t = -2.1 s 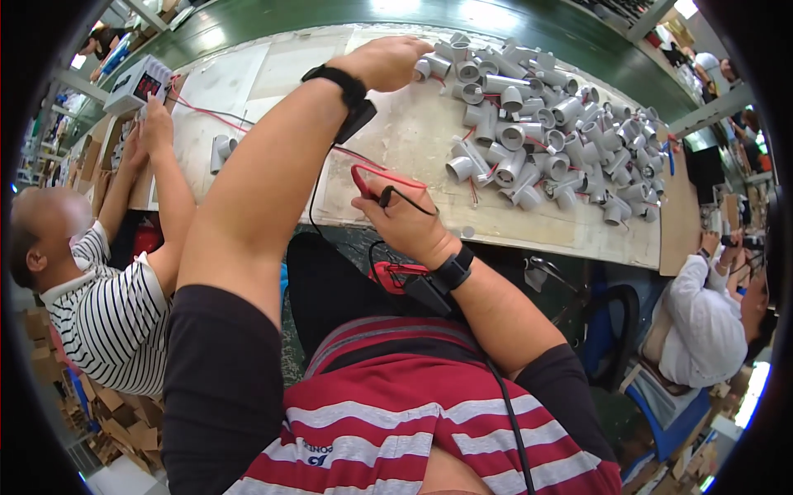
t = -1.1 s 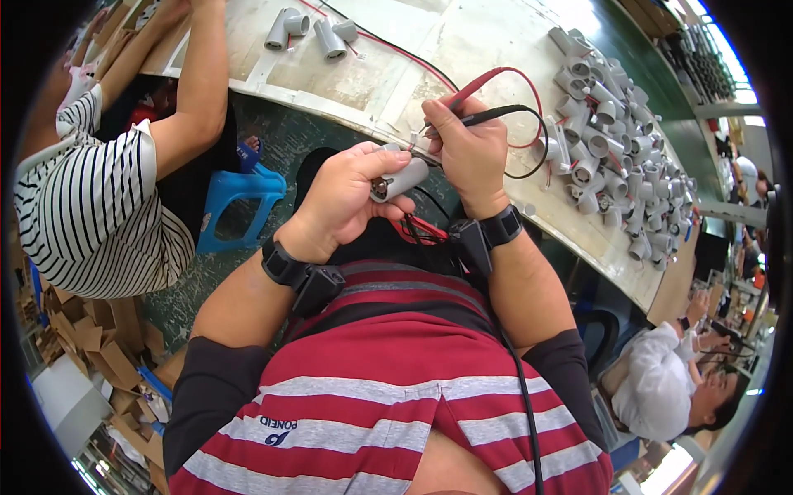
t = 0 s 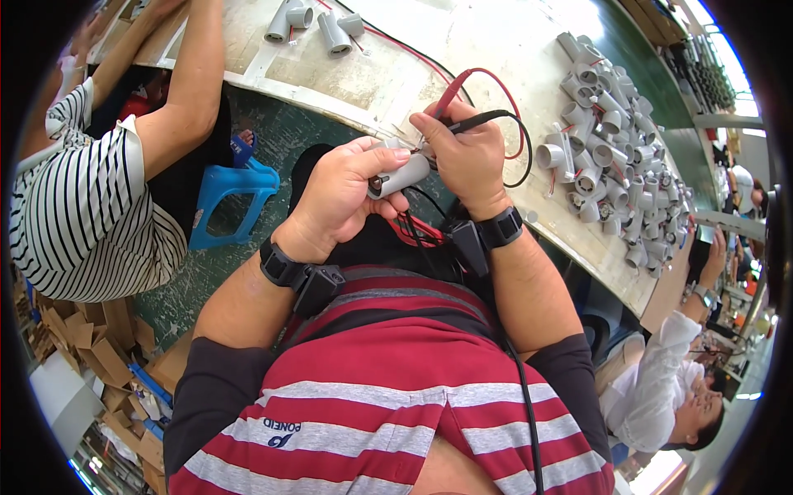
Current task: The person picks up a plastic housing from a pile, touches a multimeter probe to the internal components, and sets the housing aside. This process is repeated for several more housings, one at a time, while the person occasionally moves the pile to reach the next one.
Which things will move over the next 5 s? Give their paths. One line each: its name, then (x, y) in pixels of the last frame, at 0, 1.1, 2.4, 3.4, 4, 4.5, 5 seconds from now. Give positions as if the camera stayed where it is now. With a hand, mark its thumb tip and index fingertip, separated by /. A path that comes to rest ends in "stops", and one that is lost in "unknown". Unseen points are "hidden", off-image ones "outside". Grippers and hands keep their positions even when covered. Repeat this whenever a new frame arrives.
red and black test probes: (449, 119) (447, 115) (503, 151) (496, 122) (466, 96) (467, 102) (471, 110)
gray plastic housing: (399, 176) (375, 132) hidden (304, 11) stops
gray plastic housing: hidden hidden (578, 49) (414, 120) (422, 125) (428, 125) (417, 113)
left hand: (402, 151)/(403, 157) (389, 132)/(359, 99) (569, 63)/(572, 43) (399, 137)/(429, 125) (400, 140)/(431, 133) (403, 143)/(434, 139) (403, 126)/(410, 77)
right hand: (416, 118)/(423, 120) (414, 113)/(423, 117) (485, 137)/(479, 141) (476, 106)/(471, 111) (442, 87)/(443, 96) (441, 95)/(444, 102) (445, 96)/(448, 104)

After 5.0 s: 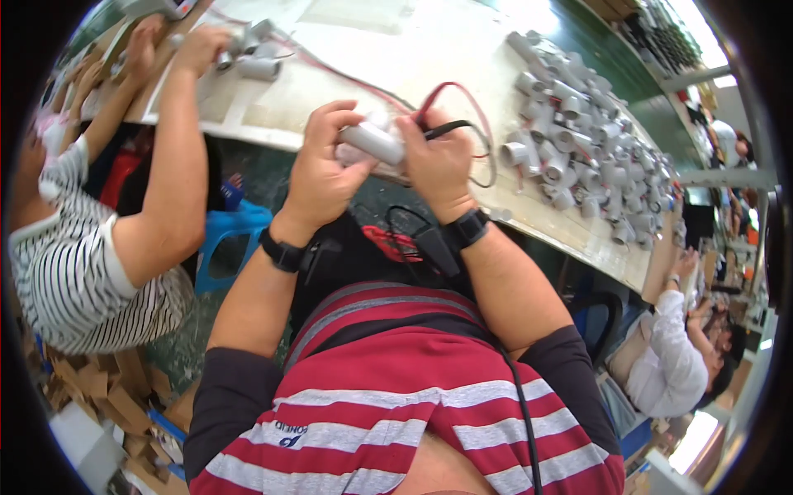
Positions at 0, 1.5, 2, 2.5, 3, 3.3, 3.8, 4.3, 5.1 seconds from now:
red and black test probes: (424, 127) (414, 130) (403, 151) (399, 154) (443, 126) (431, 133) stops
gray plastic housing: (370, 142) (355, 114) (332, 96) (309, 79) (286, 63) stops
gray plastic housing: (532, 85) (532, 85) (532, 85) (525, 83) (362, 145) (369, 158) (372, 158) (372, 146) (376, 143)
left hand: (364, 156)/(359, 110) (350, 126)/(322, 84) (451, 71)/(471, 55) (502, 78)/(517, 68) (365, 127)/(348, 123) (374, 143)/(356, 136) (380, 148)/(360, 139) (383, 159)/(358, 126) (390, 164)/(368, 129)
right hand: (397, 120)/(402, 126) (389, 125)/(397, 129) (388, 156)/(397, 151) (384, 167)/(391, 152) (416, 118)/(415, 122) (403, 128)/(406, 133) (401, 130)/(408, 133) stops

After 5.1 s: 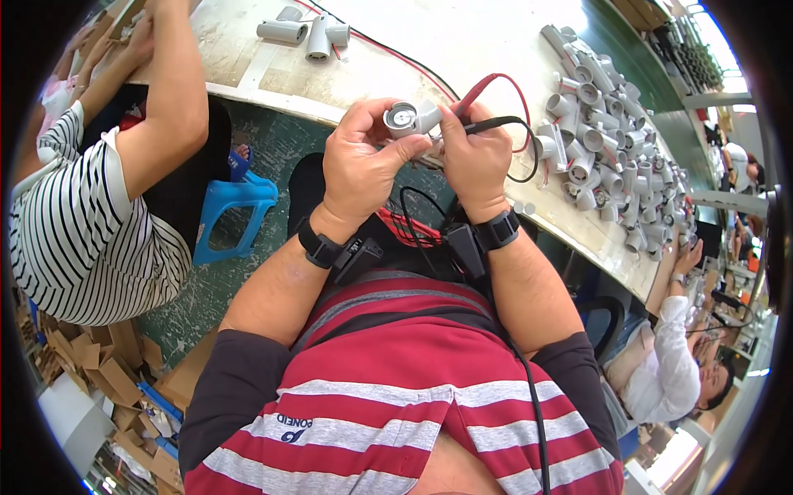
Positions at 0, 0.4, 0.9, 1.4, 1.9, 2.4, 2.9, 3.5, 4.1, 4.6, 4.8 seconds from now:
red and black test probes: (466, 120) (462, 124) (476, 119) (466, 148) (461, 150) (503, 126) (463, 110) (452, 116) (455, 120) (451, 128) (454, 127)
gray plastic housing: (411, 119) (408, 117) (372, 71) (354, 60) (337, 50) (321, 41) stops
gray plastic housing: hidden hidden hidden (592, 97) (580, 97) (411, 68) (401, 98) (391, 104) (394, 107) (395, 114) (398, 113)
left hand: (424, 143)/(403, 104) (418, 138)/(396, 94) (374, 65)/(359, 29) (546, 71)/(545, 55) (570, 105)/(552, 88) (422, 65)/(415, 60) (417, 115)/(392, 90) (420, 116)/(384, 101) (422, 119)/(385, 104) stops
right hand: (439, 111)/(446, 119) (442, 113)/(444, 118) (450, 108)/(451, 113) (446, 149)/(456, 149) (448, 157)/(459, 154) (479, 112)/(476, 116) (438, 98)/(439, 106) (426, 105)/(434, 111) (429, 108)/(437, 116) stops

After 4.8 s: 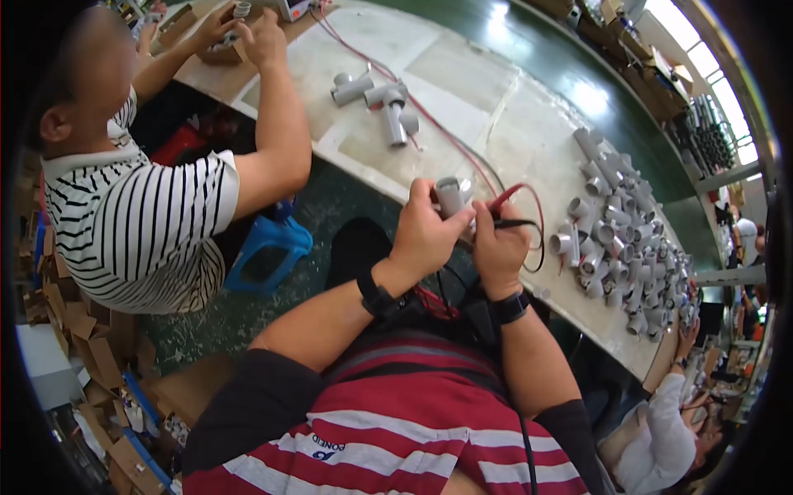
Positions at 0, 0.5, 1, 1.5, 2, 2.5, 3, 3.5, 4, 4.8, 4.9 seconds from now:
red and black test probes: (494, 215) (488, 207) (495, 207) (491, 224) (494, 243) (520, 234) (518, 202) (504, 195) stops
gray plastic housing: (451, 197) (448, 186) (435, 157) (397, 114) stops
gray plastic housing: hidden hidden (593, 142) (593, 142) (592, 133) (518, 154) (462, 219) (468, 217) (471, 217) (467, 199) (468, 199)
left hand: (470, 207)/(441, 189) (463, 199)/(440, 182) (444, 166)/(428, 153) (508, 150)/(507, 135) (577, 132)/(595, 131) (508, 167)/(517, 137) (461, 238)/(471, 193) (466, 238)/(474, 192) (470, 238)/(480, 193) (467, 222)/(464, 189) (466, 222)/(465, 188)
right hand: (478, 202)/(483, 206) (472, 196)/(477, 200) (476, 199)/(480, 203) (474, 228)/(483, 229) (480, 247)/(490, 245) (498, 231)/(500, 233) (502, 189)/(499, 195) (488, 185)/(487, 194) stops

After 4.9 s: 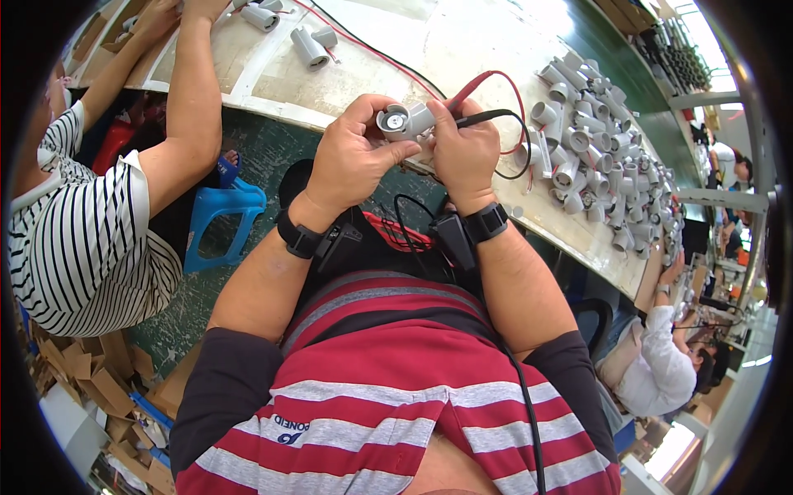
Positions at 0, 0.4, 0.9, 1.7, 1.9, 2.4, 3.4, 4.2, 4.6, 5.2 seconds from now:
red and black test probes: (454, 115) (455, 115) (449, 115) (459, 121) (452, 133) (461, 157) (485, 133) (464, 122) (465, 126) (459, 136)
gray plastic housing: (405, 120) (405, 119) (397, 111) (326, 50) (319, 30) (325, 35) stops
gray plastic housing: hidden hidden hidden hidden hidden hidden (387, 75) (399, 118) (400, 121) (402, 125)
left hand: (411, 147)/(403, 110) (411, 144)/(402, 108) (405, 135)/(395, 96) (317, 44)/(315, 24) (321, 17)/(322, 3) (553, 93)/(552, 87) (413, 84)/(395, 65) (418, 137)/(404, 103) (418, 143)/(406, 105) (420, 148)/(407, 107)
right hand: (431, 104)/(437, 112) (432, 103)/(437, 113) (427, 104)/(435, 113) (441, 106)/(442, 112) (432, 124)/(440, 125) (444, 152)/(447, 146) (457, 123)/(459, 125) (439, 110)/(441, 116) (438, 113)/(441, 119) (434, 125)/(442, 128)

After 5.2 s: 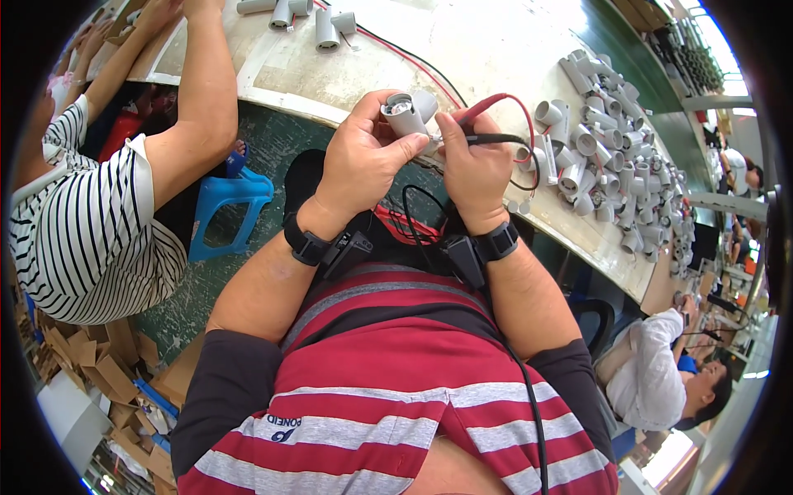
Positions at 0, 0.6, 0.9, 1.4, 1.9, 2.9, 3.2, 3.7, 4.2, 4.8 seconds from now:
red and black test probes: (466, 129) (469, 129) (474, 131) (491, 115) (491, 122) (485, 138) (492, 141) (500, 140) (484, 150) (504, 141)
gray plastic housing: (408, 116) (409, 116) (415, 111) (430, 90) (355, 50) (375, 58) stops
gray plastic housing: (560, 117) (560, 117) (560, 117) (560, 117) (560, 117) (560, 117) (560, 117) (560, 117) (546, 117) (416, 116)
left hand: (425, 140)/(414, 99) (424, 137)/(414, 100) (425, 129)/(413, 102) (444, 114)/(418, 90) (376, 82)/(360, 50) (443, 148)/(443, 157) (447, 149)/(446, 159) (448, 147)/(444, 158) (524, 106)/(558, 122) (423, 101)/(424, 103)
right hand: (440, 117)/(448, 120) (444, 115)/(452, 120) (447, 119)/(451, 124) (464, 112)/(474, 98) (464, 113)/(462, 129) (469, 124)/(465, 125) (484, 133)/(474, 129) (484, 135)/(474, 131) (464, 148)/(465, 138) (483, 132)/(479, 126)

